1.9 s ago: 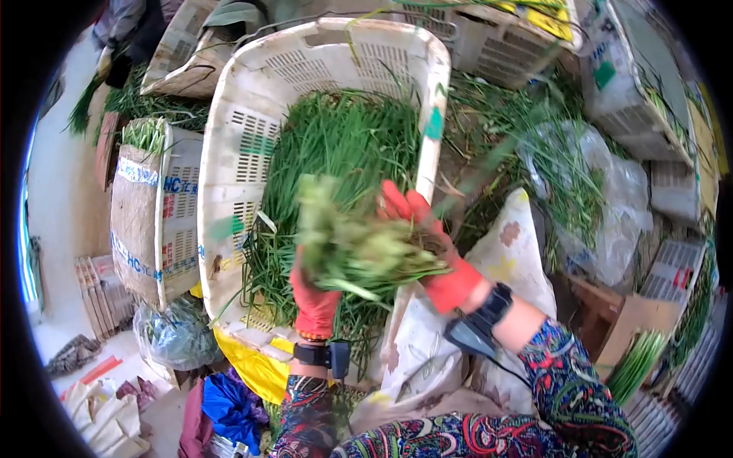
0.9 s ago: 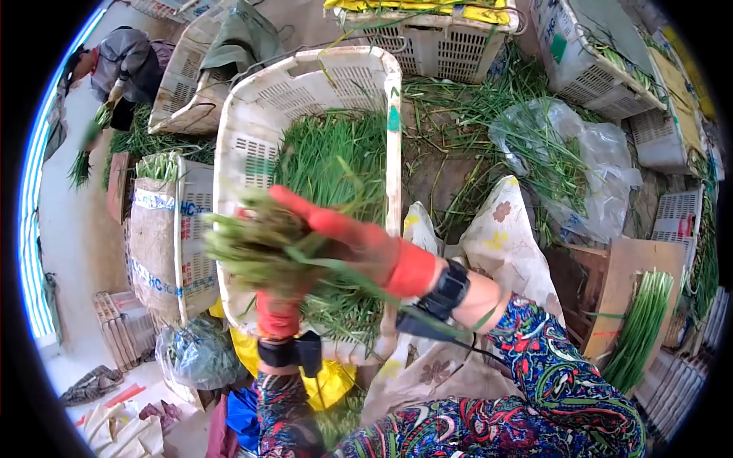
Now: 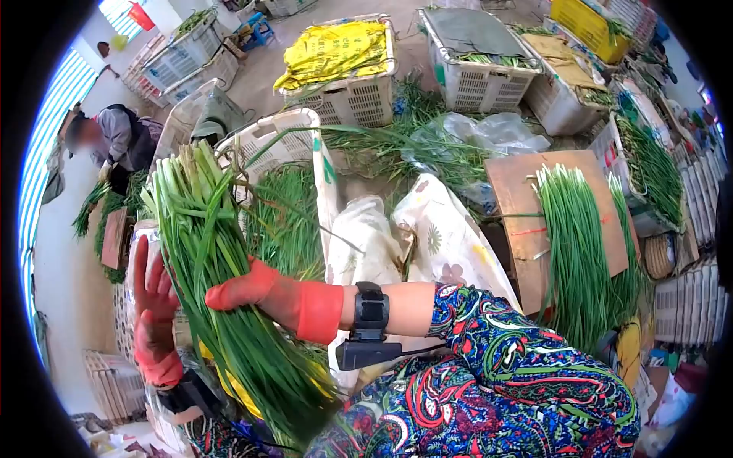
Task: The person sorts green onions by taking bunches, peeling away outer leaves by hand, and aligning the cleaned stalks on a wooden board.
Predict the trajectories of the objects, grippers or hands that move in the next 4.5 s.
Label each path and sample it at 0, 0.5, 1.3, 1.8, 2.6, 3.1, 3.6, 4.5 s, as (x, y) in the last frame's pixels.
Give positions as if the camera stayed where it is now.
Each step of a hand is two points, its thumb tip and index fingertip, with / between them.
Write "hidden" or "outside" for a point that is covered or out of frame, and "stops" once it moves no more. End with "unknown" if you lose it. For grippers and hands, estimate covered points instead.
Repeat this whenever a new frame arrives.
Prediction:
bunch of green onions: (229, 292) (265, 286) (389, 200) (387, 206) (329, 166) (325, 237) (323, 247) (331, 242)
left hand: (147, 317)/(147, 239) (235, 336)/(259, 315) (391, 176)/(399, 171) (395, 194)/(390, 185) (305, 263)/(305, 249) (297, 325)/(296, 314) (304, 329)/(303, 320) (302, 328)/(303, 324)
right hand: (215, 301)/(190, 271) (257, 269)/(243, 270) (403, 164)/(393, 172) (394, 170)/(383, 177) (406, 129)/(379, 128) (407, 155)/(399, 153) (372, 206)/(378, 176) (444, 95)/(437, 86)

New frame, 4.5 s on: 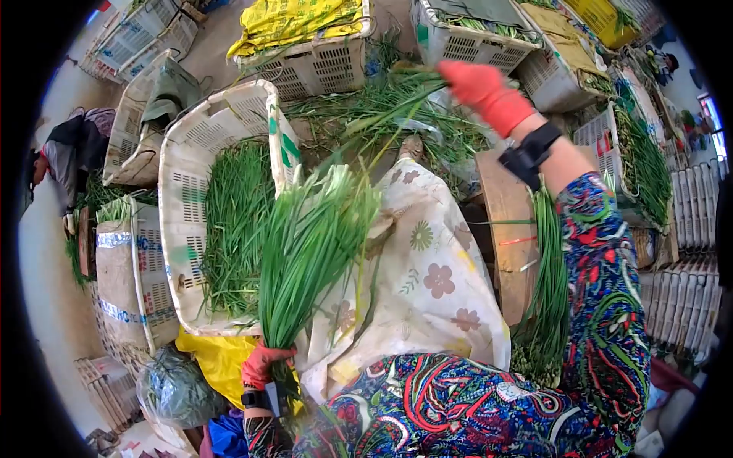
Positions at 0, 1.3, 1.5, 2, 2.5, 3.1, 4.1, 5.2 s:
bunch of green onions: (307, 252) (310, 262) (310, 254) (318, 258) (321, 246) (315, 226) (303, 247) (308, 244)
clear plastic bag: (458, 124) (431, 97) (449, 103) (442, 132) (446, 116) (456, 117) stops
left hand: (292, 354)/(291, 347) (309, 268)/(307, 266) (309, 262)/(308, 260) (315, 254)/(312, 253) (321, 257)/(317, 257) (297, 328)/(294, 319) (294, 345)/(293, 336) (298, 343)/(296, 332)
right hand: (448, 82)/(440, 70) (414, 72)/(409, 82) (412, 146)/(419, 151) (439, 111)/(443, 113) (469, 75)/(476, 81) (378, 145)/(357, 151) (363, 222)/(372, 223) (401, 141)/(405, 141)

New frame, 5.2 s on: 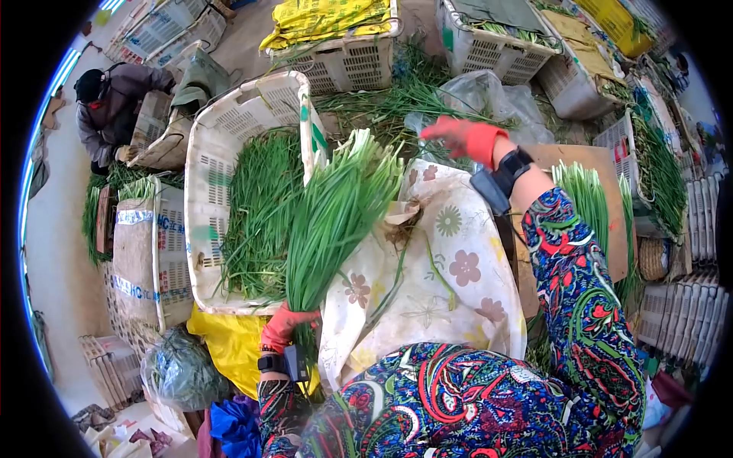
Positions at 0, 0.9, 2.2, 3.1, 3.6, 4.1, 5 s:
bunch of green onions: (334, 223) (331, 224) (336, 233) (336, 240) (333, 240) (339, 235) (339, 236)
right hand: (427, 131)/(430, 132) (404, 159)/(387, 154) (429, 134)/(431, 129) (389, 187)/(377, 155) (366, 161)/(364, 158) (408, 152)/(411, 172) (386, 159)/(394, 156)

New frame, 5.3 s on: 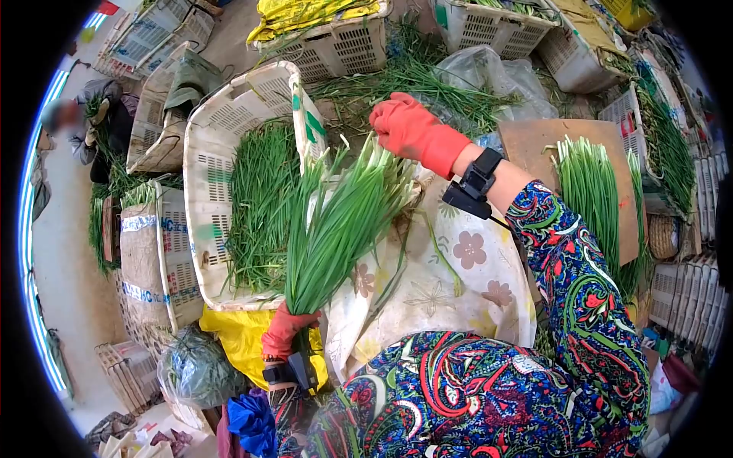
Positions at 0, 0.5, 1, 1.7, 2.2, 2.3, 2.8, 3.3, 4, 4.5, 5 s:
bunch of green onions: (340, 227) (331, 234) (336, 232) (342, 224) (334, 227) (332, 227) (329, 223) (296, 199) (375, 240) (375, 252) (366, 261)
left hand: (318, 315)/(313, 304) (318, 315)/(313, 303) (318, 316)/(313, 306) (321, 314)/(316, 306) (305, 317)/(300, 303) (292, 311)/(286, 296) (286, 314)/(281, 298) (203, 238)/(215, 215) (312, 344)/(317, 302) (189, 251)/(235, 188) (324, 301)/(364, 284)
right hand: (382, 139)/(379, 132) (340, 199)/(334, 201) (373, 164)/(374, 163) (470, 26)/(472, 25) (384, 162)/(385, 151) (405, 135)/(405, 134) (413, 185)/(416, 183) (408, 184)/(395, 185) (392, 170)/(359, 171) (351, 181)/(306, 200) (337, 149)/(303, 167)

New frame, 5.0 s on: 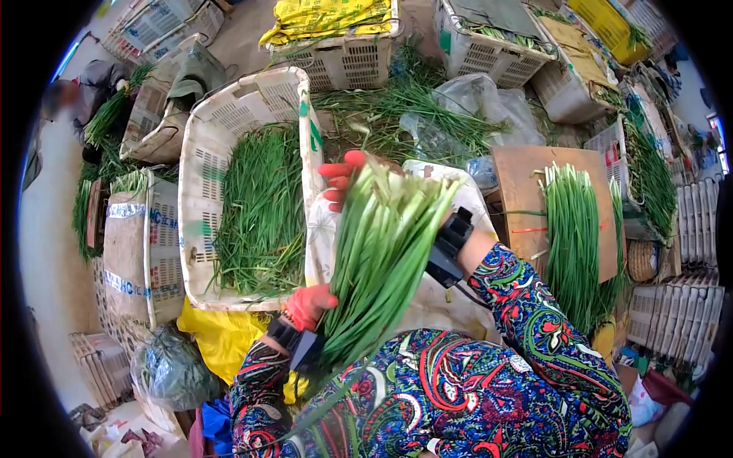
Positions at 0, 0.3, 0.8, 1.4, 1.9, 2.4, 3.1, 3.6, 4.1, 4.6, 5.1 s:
bunch of green onions: (380, 263) (379, 284) (351, 281) (359, 286) (340, 275) (347, 284) (355, 276) (350, 278) (337, 279) (336, 279) (342, 277)
left hand: (331, 303)/(366, 291) (347, 349)/(360, 313) (348, 330)/(352, 301) (343, 338)/(347, 314) (302, 318)/(335, 299) (307, 332)/(362, 307) (316, 327)/(370, 307) (313, 332)/(363, 310) (321, 333)/(356, 298) (302, 331)/(344, 308) (308, 322)/(348, 297)
right hand: (368, 151)/(330, 164) (382, 135)/(367, 144) (348, 227)/(374, 214) (470, 101)/(465, 120) (372, 216)/(355, 214) (385, 215)/(373, 167) (425, 145)/(409, 113) (467, 83)/(467, 80) (345, 245)/(358, 246) (416, 128)/(406, 147) (388, 136)/(361, 142)

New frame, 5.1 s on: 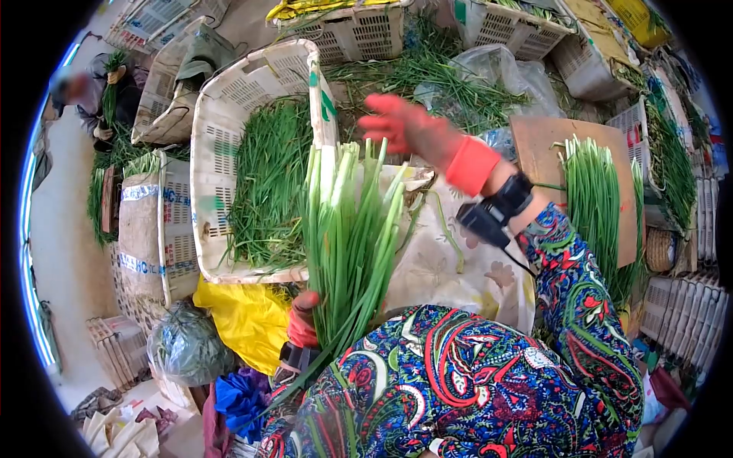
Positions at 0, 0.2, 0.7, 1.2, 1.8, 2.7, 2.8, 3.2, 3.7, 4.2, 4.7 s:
left hand: (310, 293)/(354, 268) (310, 297)/(359, 265) (304, 296)/(353, 269) (303, 302)/(338, 271) (327, 298)/(341, 272) (329, 283)/(339, 260) (336, 285)/(343, 259) (335, 277)/(340, 259) (340, 287)/(340, 258) (353, 291)/(342, 252) (330, 292)/(342, 262)
right hand: (391, 97)/(366, 106) (385, 173)/(377, 174) (504, 29)/(494, 26) (378, 192)/(364, 196) (369, 140)/(350, 114) (342, 190)/(341, 195) (338, 209)/(359, 205) (342, 198)/(365, 213) (402, 105)/(387, 120) (352, 247)/(340, 225) (488, 23)/(453, 1)

